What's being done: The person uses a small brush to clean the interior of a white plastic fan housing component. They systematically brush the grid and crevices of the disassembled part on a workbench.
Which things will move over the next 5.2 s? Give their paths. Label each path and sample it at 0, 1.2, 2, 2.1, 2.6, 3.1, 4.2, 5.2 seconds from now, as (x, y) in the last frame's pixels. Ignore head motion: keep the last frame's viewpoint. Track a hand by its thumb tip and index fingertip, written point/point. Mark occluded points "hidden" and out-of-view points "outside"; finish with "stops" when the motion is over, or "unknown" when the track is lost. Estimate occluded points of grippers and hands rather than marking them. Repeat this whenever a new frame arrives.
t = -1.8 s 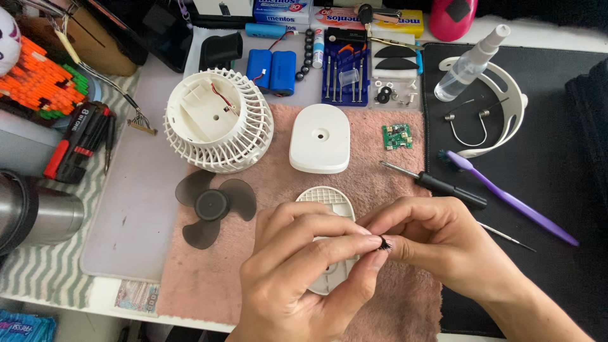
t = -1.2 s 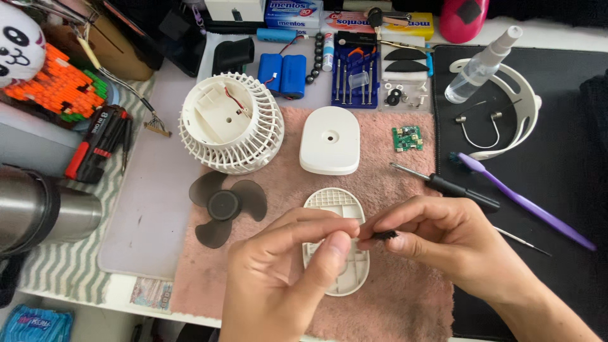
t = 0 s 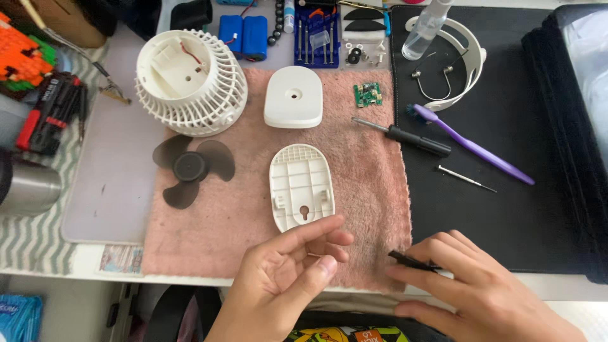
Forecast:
small black brush: (415, 262) (414, 212) (445, 273) (445, 276) (451, 269) (445, 245) (403, 258) (405, 253)
left hand: (331, 262)/(344, 221) (385, 308)/(357, 268) (409, 300)/(391, 282) (415, 291)/(398, 279) (403, 275)/(400, 282) (399, 282)/(405, 280) (378, 256)/(361, 235) (380, 259)/(369, 229)
right hand: (395, 310)/(384, 269) (398, 237)/(393, 230) (437, 284)/(475, 288) (434, 287)/(475, 290) (438, 277)/(476, 281) (442, 261)/(454, 247) (397, 264)/(393, 257) (399, 259)/(392, 249)

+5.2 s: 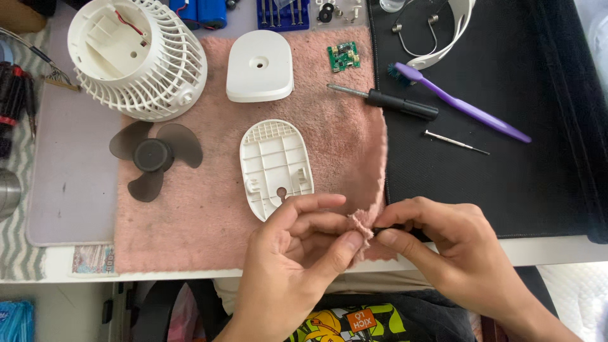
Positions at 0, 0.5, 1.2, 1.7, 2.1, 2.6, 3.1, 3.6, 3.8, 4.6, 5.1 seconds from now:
small black brush: (388, 230) (376, 231) (371, 235) (369, 235) (394, 234) (402, 245) (393, 257) (378, 179) (372, 169) (356, 175) (354, 174)
left hand: (358, 239)/(346, 207) (349, 236)/(340, 205) (350, 239)/(334, 184) (345, 237)/(327, 181) (365, 244)/(365, 210) (392, 266)/(380, 238) (399, 258)/(392, 249) (349, 192)/(352, 187) (354, 209)/(341, 176) (341, 192)/(337, 177) (330, 180)/(339, 170)
right hand: (380, 237)/(373, 227) (376, 235)/(369, 230) (373, 240)/(369, 233) (376, 239)/(369, 236) (407, 242)/(396, 233) (406, 252)/(398, 242) (391, 259)/(394, 248) (382, 188)/(361, 169) (388, 163)/(376, 169) (364, 173)/(318, 198) (361, 168)/(317, 191)

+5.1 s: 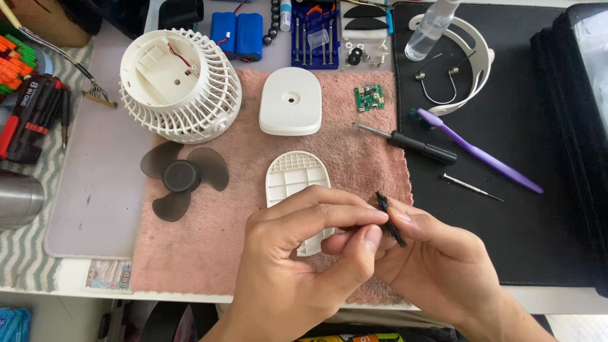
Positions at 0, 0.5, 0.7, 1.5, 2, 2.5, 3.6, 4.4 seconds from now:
small black brush: (389, 219) (394, 216) (394, 213) (390, 215) (393, 214) (423, 192) (387, 162) (332, 155)
left hand: (376, 227)/(387, 220) (385, 238)/(386, 228) (385, 241)/(388, 232) (378, 237)/(381, 235) (364, 230)/(370, 235) (364, 247)/(347, 267) (327, 251)/(268, 182) (289, 234)/(268, 158)
right hand: (396, 212)/(354, 232) (400, 214)/(356, 218) (399, 218)/(374, 219) (396, 219)/(367, 229) (402, 220)/(383, 226) (423, 197)/(421, 206) (389, 173)/(392, 152) (333, 158)/(332, 147)

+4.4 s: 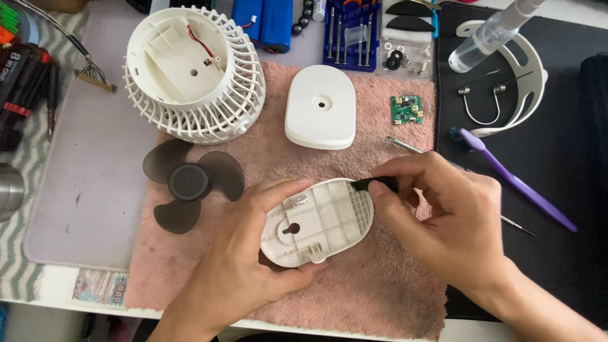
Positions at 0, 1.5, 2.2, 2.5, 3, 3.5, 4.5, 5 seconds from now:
small black brush: (376, 183) (362, 185) (361, 190) (361, 199) (365, 200) (364, 195) (364, 212) (366, 213)
left hand: (317, 267)/(302, 180) (319, 266)/(298, 194) (319, 267)/(297, 197) (320, 267)/(296, 196) (320, 266)/(298, 198) (321, 268)/(297, 200) (321, 266)/(298, 204) (323, 264)/(298, 205)
right hand: (377, 187)/(378, 174) (367, 189)/(372, 185) (367, 196)/(370, 196) (364, 208)/(375, 210) (374, 207)/(380, 207) (372, 198)/(384, 204) (370, 222)/(375, 219) (374, 221)/(380, 225)

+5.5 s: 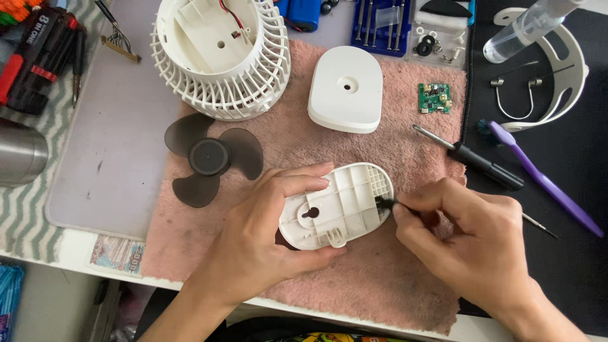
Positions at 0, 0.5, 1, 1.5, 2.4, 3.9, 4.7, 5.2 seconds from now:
small black brush: (390, 204) (387, 211) (385, 219) (389, 176) (390, 187) (392, 206) (401, 208) (391, 179)
right hand: (402, 211)/(410, 214) (392, 221)/(399, 222) (393, 233)/(402, 237) (393, 184)/(402, 186) (398, 194)/(406, 198) (402, 215)/(409, 218) (414, 217)/(420, 224) (397, 190)/(405, 188)

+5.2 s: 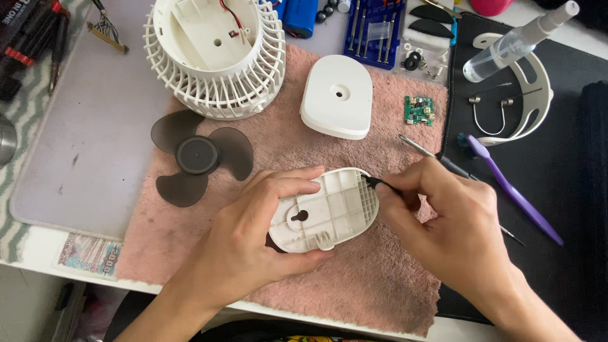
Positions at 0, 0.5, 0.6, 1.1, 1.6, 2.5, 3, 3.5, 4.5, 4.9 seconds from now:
small black brush: (379, 183) (375, 187) (379, 189) (381, 189) (377, 193) (380, 205) (386, 196) (379, 197) (405, 186) (385, 184)
left hand: (328, 255)/(316, 190) (328, 255)/(314, 191) (330, 253)/(316, 189) (333, 254)/(317, 188) (331, 254)/(316, 189) (329, 254)/(314, 191) (329, 255)/(315, 189) (325, 259)/(310, 180) (331, 245)/(320, 171) (327, 247)/(312, 175)
right hand: (384, 194)/(391, 193) (379, 197)/(384, 200) (391, 197)/(394, 196) (391, 190)/(401, 196) (379, 205)/(385, 204) (386, 211)/(391, 214) (396, 200)/(403, 208) (391, 199)/(398, 204) (410, 192)/(411, 184) (387, 193)/(385, 178)

